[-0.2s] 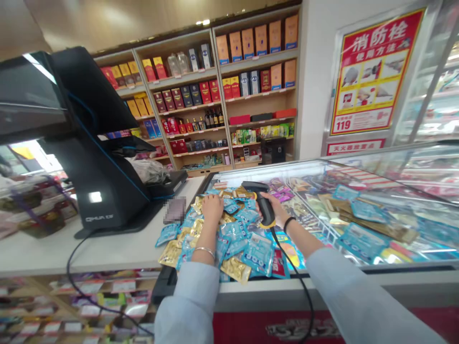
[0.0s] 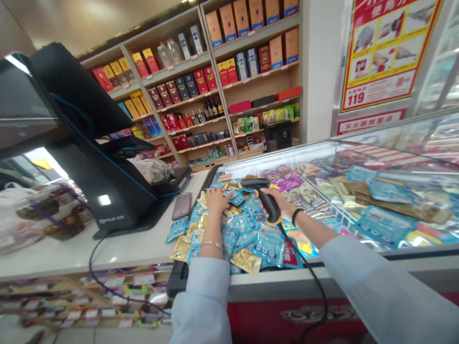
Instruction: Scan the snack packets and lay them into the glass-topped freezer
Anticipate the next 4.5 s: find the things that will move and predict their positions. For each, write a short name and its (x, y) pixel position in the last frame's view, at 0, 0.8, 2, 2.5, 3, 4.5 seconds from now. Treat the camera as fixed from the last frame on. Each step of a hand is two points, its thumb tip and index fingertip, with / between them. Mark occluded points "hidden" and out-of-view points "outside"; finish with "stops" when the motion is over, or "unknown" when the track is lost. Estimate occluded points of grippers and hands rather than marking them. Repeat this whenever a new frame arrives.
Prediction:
black and yellow barcode scanner: (267, 200) (270, 198) (271, 201) (268, 199) (269, 201) (400, 172)
blue snack packet: hidden hidden (226, 194) (221, 181) (206, 178) (258, 178)
left hand: (233, 192)/(224, 190) (229, 195)/(223, 192) (236, 194)/(236, 201) (218, 183)/(220, 189) (203, 184)/(206, 190) (247, 175)/(248, 179)
right hand: (261, 187)/(260, 196) (265, 186)/(261, 194) (265, 190)/(260, 199) (261, 188)/(260, 197) (261, 191)/(261, 201) (408, 154)/(378, 168)

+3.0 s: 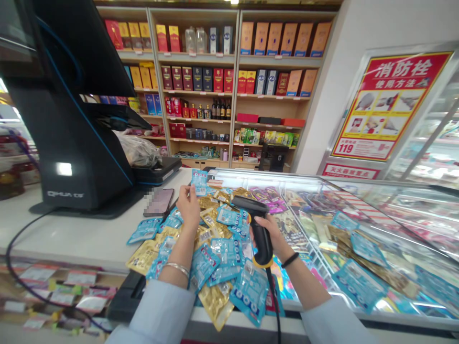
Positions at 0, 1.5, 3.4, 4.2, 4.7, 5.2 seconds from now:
black and yellow barcode scanner: (259, 229) (389, 241) hidden (249, 220) stops
blue snack packet: (199, 182) (253, 200) (397, 266) stops
gold snack packet: hidden hidden (198, 206) (203, 201) (198, 187) (194, 181)
left hand: (192, 186)/(193, 193) (244, 192)/(243, 197) (245, 169)/(241, 160) (202, 200)/(192, 200) (191, 186)/(189, 181) (185, 181)/(182, 176)
right hand: (255, 217)/(250, 225) (401, 227)/(371, 230) unknown

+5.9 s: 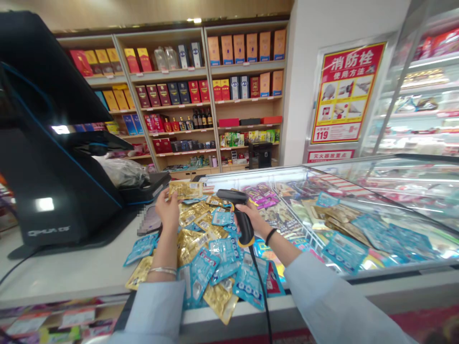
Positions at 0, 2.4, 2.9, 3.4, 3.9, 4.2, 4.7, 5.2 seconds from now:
black and yellow barcode scanner: (241, 217) (439, 230) (328, 192) (244, 211) (243, 214) (244, 214) (243, 216) (239, 224)
gold snack packet: (186, 190) (356, 221) (351, 220) (346, 219) stops
gold snack packet: hidden hidden hidden (206, 211) (206, 211) (201, 209) (196, 206) (182, 196)
left hand: (178, 191)/(174, 188) (334, 217)/(335, 212) (231, 177)/(231, 172) unknown
right hand: (237, 206)/(234, 212) (441, 221)/(422, 220) (329, 178)/(317, 186) (242, 198)/(236, 206) (240, 202)/(234, 210) (241, 203)/(235, 210) (240, 204)/(235, 211) (232, 215)/(230, 220)

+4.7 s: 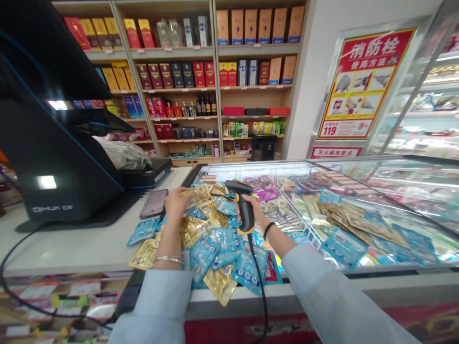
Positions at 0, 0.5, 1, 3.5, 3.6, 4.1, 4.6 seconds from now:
black and yellow barcode scanner: (245, 206) (241, 214) (239, 217) (432, 228) (431, 230) (430, 229) (443, 222)
gold snack packet: (196, 194) (183, 183) (184, 183) (353, 213) (356, 215) (356, 214) (347, 214)
left hand: (192, 194)/(188, 192) (176, 181)/(173, 178) (177, 181)/(174, 178) (339, 214)/(336, 208) (341, 216)/(338, 209) (343, 218)/(341, 211) (321, 195)/(325, 193)
right hand: (242, 195)/(236, 202) (234, 205)/(231, 210) (233, 208)/(230, 213) (435, 218)/(422, 220) (430, 220)/(419, 220) (429, 218)/(418, 218) (445, 209)/(427, 211)

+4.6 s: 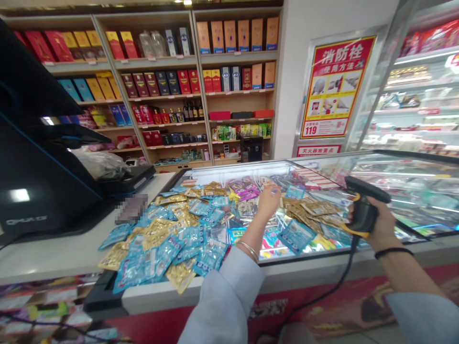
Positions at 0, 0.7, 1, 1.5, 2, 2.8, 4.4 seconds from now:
black and yellow barcode scanner: (364, 209) (235, 185) (211, 201) (207, 210) (206, 210) (205, 212) (238, 205)
gold snack packet: hidden hidden hidden (173, 209) (174, 201) (169, 199) (173, 192)
left hand: (278, 193)/(283, 191) (173, 181)/(177, 180) (175, 194)/(178, 192) (161, 199)/(164, 198) (161, 204)/(158, 205) (158, 194)/(158, 195) (161, 183)/(165, 184)
right hand: (365, 198)/(355, 201) (232, 172)/(225, 179) (209, 190)/(204, 197) (204, 198)/(199, 203) (203, 199)/(199, 206) (202, 199)/(198, 208) (234, 191)/(232, 200)

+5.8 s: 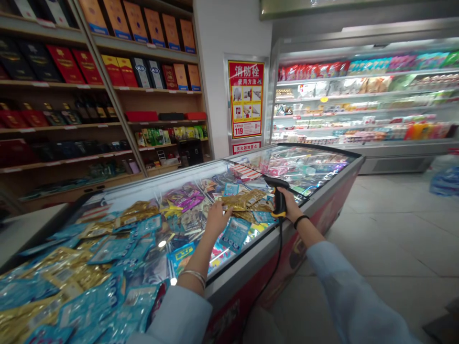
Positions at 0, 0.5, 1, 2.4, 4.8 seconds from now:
black and yellow barcode scanner: (280, 197) (284, 195) (258, 201) (136, 240) (148, 238)
gold snack packet: hidden hidden hidden (41, 238) (79, 245)
left hand: (231, 208)/(225, 202) (226, 203)/(223, 198) (124, 212)/(129, 204) outside (45, 252)/(58, 238)
right hand: (278, 188)/(274, 192) (286, 186)/(280, 191) (258, 191)/(253, 196) (117, 235)/(130, 239) (137, 229)/(141, 237)

